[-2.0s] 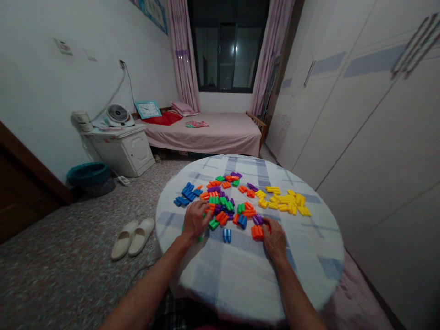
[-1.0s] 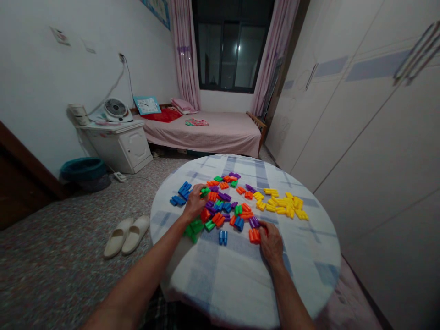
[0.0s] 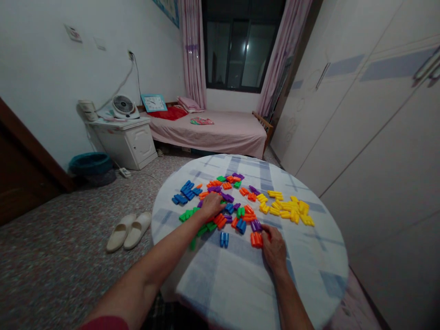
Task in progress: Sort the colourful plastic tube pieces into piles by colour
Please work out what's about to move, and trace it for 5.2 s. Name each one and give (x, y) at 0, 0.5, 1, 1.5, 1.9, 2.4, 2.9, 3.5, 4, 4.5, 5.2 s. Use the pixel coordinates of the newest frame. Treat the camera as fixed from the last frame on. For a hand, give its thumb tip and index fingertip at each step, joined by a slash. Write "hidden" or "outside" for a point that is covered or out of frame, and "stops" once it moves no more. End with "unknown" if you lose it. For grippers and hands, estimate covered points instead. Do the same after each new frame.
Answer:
bunch of blue tube pieces: hidden hidden (235, 206) (256, 226) (278, 225) (271, 226) (268, 225) stops
green tube piece: (241, 212) (241, 212) (241, 212) (241, 212) (241, 212) (243, 208) (219, 237) (213, 225) (172, 212) (179, 211) (185, 213)
left hand: (225, 204)/(224, 203) (228, 196)/(224, 198) (239, 196)/(235, 200) (255, 217)/(250, 219) (236, 197)/(238, 199) (243, 208)/(242, 208) (203, 205)/(204, 205) (218, 228)/(223, 224) (176, 209)/(173, 203) (180, 210)/(180, 207) (184, 210)/(184, 203)
right hand: (265, 233)/(261, 226) (264, 232)/(260, 226) (260, 228)/(260, 223) (252, 230)/(253, 223) (278, 228)/(278, 224) (272, 229)/(271, 224) stops

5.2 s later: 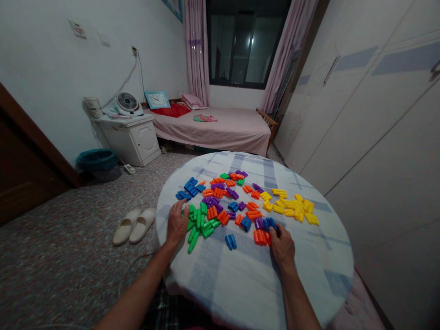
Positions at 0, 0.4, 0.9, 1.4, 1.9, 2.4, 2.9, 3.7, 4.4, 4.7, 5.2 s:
orange tube piece: (223, 217) (223, 217) (223, 217) (226, 219) (226, 208) (241, 207) (243, 206) (241, 202) (240, 199) (233, 191) hidden
left hand: (187, 207)/(188, 200) (216, 219)/(218, 210) (212, 208)/(217, 204) (226, 222)/(228, 214) (224, 212)/(227, 207) (240, 228)/(249, 216) (244, 224)/(245, 220) (244, 214)/(245, 205) (247, 204)/(241, 201) (240, 194)/(235, 193) (249, 200)/(250, 194)

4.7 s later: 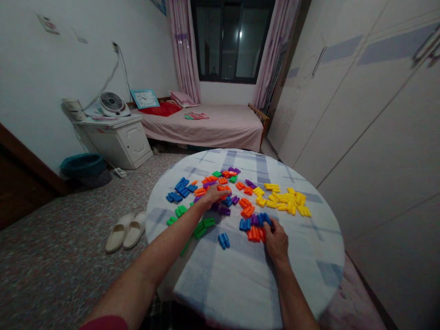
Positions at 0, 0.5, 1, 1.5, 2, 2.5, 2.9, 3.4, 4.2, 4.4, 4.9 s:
blue tube piece: (223, 241) (223, 241) (223, 241) (233, 231) (242, 221) (202, 196) (193, 189) hidden hidden hidden hidden
blue tube piece: (245, 225) (245, 225) (245, 225) (245, 225) (243, 227) (198, 199) hidden hidden hidden hidden hidden
blue tube piece: (227, 202) (227, 202) (227, 202) (227, 202) (227, 202) (227, 202) (227, 202) (228, 201) (228, 199) (230, 200) (179, 204)
left hand: (231, 192)/(227, 190) (241, 197)/(241, 190) (259, 239)/(260, 233) (230, 243)/(235, 228) (247, 235)/(254, 224) (205, 197)/(206, 193) (196, 189)/(195, 182) (233, 210)/(236, 204) (227, 203)/(231, 196) (228, 202)/(232, 197) (183, 205)/(185, 198)

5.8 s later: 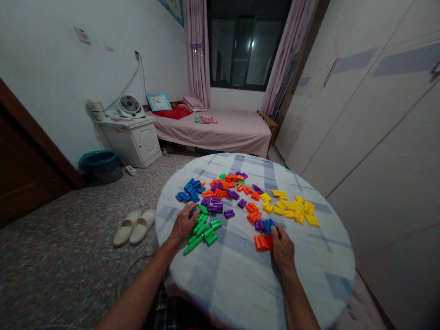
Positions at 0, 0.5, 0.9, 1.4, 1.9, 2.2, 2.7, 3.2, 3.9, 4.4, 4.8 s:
bunch of blue tube pieces: (268, 225) (267, 226) (268, 226) (270, 226) (254, 232) (249, 233) (192, 194) (186, 188) (189, 186) hidden hidden
orange tube piece: (260, 243) (260, 243) (260, 243) (260, 243) (260, 243) (260, 243) (260, 243) (260, 243) (260, 243) (254, 251) (250, 259)
left hand: (199, 209)/(201, 206) (195, 218)/(189, 207) (191, 211)/(188, 202) (216, 221)/(219, 210) (252, 238)/(257, 225) (246, 232)/(250, 229) (191, 196)/(192, 191) (189, 188)/(185, 183) (181, 184)/(184, 184) stops
right hand: (273, 227)/(271, 225) (272, 227)/(270, 225) (273, 227)/(270, 225) (274, 228)/(272, 224) (258, 235)/(255, 230) (257, 235)/(254, 232) (268, 231)/(265, 227) (265, 231)/(263, 228) (263, 231)/(262, 226) (261, 230)/(259, 227) (257, 229)/(254, 223)

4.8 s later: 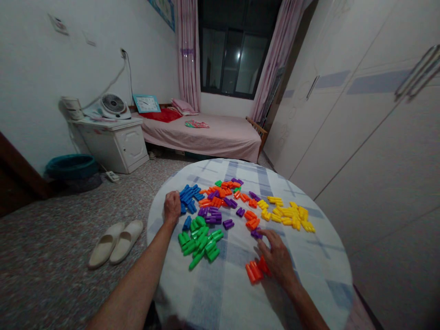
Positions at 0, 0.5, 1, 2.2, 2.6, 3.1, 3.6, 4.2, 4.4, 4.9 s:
purple tube piece: (256, 234) hidden hidden (252, 229) (246, 224) stops
purple tube piece: (254, 196) (254, 196) (254, 196) (254, 196) (254, 196) (256, 196) (235, 211) (229, 216) (229, 216) hidden
bunch of orange tube pieces: (252, 220) (250, 219) (251, 215) (292, 238) stops
right hand: (260, 240)/(255, 233) (251, 228)/(248, 221) (249, 218)/(248, 208) (256, 233)/(254, 228) (259, 200)/(258, 193) (256, 196)/(257, 194) (244, 214)/(241, 206) (263, 243)/(257, 241) (258, 236)/(255, 229) (224, 203)/(222, 198)

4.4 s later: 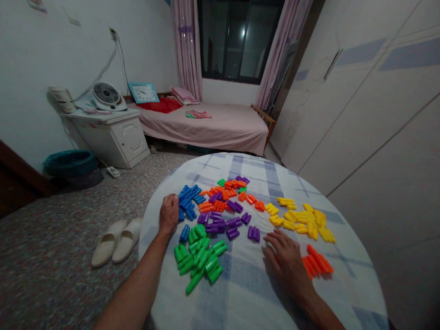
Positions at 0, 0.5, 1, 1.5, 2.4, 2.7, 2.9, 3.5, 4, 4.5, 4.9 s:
orange tube piece: (259, 206) (259, 206) (259, 206) (259, 206) (259, 206) (259, 206) (259, 206) (254, 206) (247, 198) (286, 216) (291, 242)
right hand: (268, 249)/(264, 240) (228, 207)/(226, 201) (233, 207)/(232, 202) (221, 209)/(217, 201) (280, 240)/(277, 229) (277, 239)/(275, 226) (264, 219)/(263, 208) (255, 207)/(254, 197) (248, 200)/(245, 194) (283, 218)/(279, 208) (291, 238)/(287, 236)

